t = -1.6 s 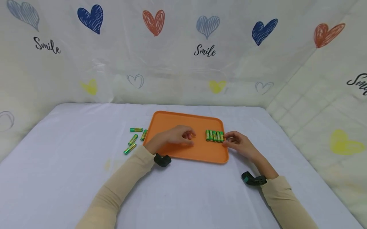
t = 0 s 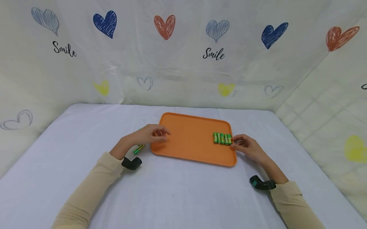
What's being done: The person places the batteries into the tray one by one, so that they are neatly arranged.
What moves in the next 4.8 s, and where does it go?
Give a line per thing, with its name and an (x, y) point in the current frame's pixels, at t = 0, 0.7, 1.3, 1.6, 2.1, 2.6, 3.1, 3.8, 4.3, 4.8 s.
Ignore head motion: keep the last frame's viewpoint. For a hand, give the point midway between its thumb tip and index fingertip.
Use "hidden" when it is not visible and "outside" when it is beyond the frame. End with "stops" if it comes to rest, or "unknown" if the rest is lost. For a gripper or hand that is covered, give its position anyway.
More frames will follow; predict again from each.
green and gold battery: (142, 141) (142, 141) (142, 141) (142, 141) (142, 141) (141, 141) (142, 139) (147, 134) (157, 132) (168, 132)
left hand: (173, 138) (153, 135) (146, 137) (145, 139) (145, 143) (145, 142) (146, 140) (151, 136) (161, 134) (172, 134)

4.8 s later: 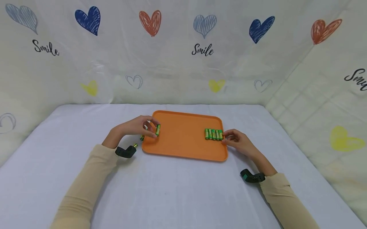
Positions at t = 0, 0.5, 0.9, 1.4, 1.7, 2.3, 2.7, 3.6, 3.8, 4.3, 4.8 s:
green and gold battery: (158, 130) (168, 130) (174, 128) (183, 129) (189, 130) (198, 132) (202, 133) stops
left hand: (162, 132) (173, 131) (179, 130) (188, 131) (194, 132) (203, 133) (207, 134) (208, 132) (207, 133) (203, 135) (196, 138)

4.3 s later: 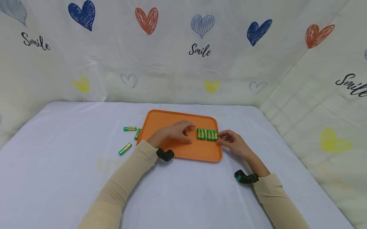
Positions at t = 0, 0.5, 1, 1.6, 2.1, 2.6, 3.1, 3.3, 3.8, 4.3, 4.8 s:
left hand: (198, 135) (192, 138) (183, 138) (168, 131) (154, 130) (144, 132) (142, 134) stops

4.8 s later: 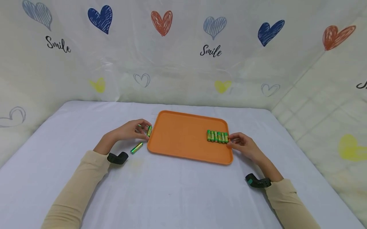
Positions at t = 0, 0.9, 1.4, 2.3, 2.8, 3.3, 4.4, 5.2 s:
green and gold battery: (150, 130) (161, 128) (171, 127) (191, 131) (195, 131) (203, 131) (207, 133) (205, 133)
left hand: (154, 133) (165, 130) (175, 130) (195, 133) (200, 133) (208, 133) (214, 133) (204, 134)

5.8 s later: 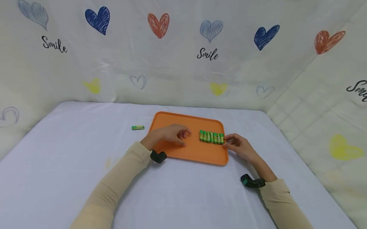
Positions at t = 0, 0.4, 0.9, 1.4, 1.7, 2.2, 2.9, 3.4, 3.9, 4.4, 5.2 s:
green and gold battery: (133, 149) (133, 149) (133, 149) (133, 149) (133, 149) (133, 149) (132, 148) (135, 145) (141, 142) (152, 140) (175, 133)
left hand: (193, 140) (186, 139) (177, 138) (163, 137) (155, 138) (142, 145) (137, 151) (140, 148) (146, 144) (158, 141) (181, 135)

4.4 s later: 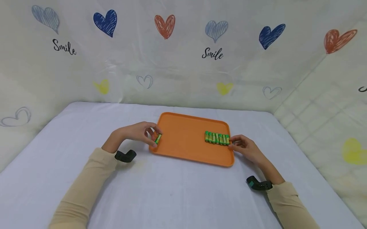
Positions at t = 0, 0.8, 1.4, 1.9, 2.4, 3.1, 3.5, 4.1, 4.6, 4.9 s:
green and gold battery: (158, 139) (180, 133) (191, 128) (198, 129) (203, 131) (205, 133) stops
left hand: (163, 141) (186, 135) (197, 130) (204, 131) (209, 133) (212, 135) (211, 136) (206, 136) (196, 138) (190, 135)

